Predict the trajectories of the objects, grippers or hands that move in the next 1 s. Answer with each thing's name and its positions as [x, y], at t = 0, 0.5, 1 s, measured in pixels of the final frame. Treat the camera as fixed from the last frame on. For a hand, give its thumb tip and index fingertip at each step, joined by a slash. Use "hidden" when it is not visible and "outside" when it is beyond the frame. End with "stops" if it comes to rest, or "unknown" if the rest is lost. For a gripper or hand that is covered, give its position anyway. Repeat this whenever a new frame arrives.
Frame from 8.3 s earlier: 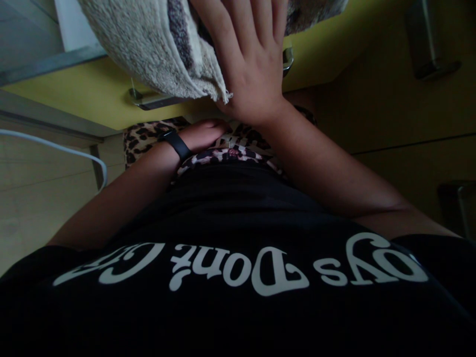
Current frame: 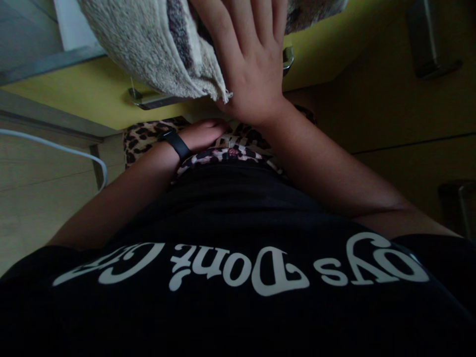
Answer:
right hand: [234, 70]/outside [220, 62]/outside [238, 69]/outside

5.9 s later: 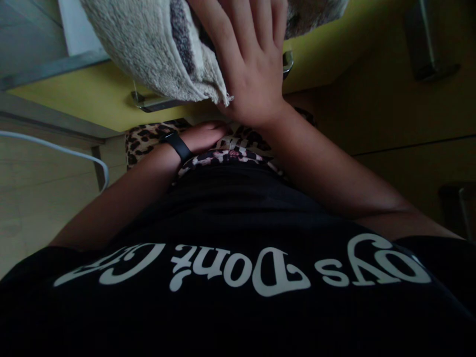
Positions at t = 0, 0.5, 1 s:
right hand: [225, 61]/outside [226, 66]/outside [236, 71]/outside

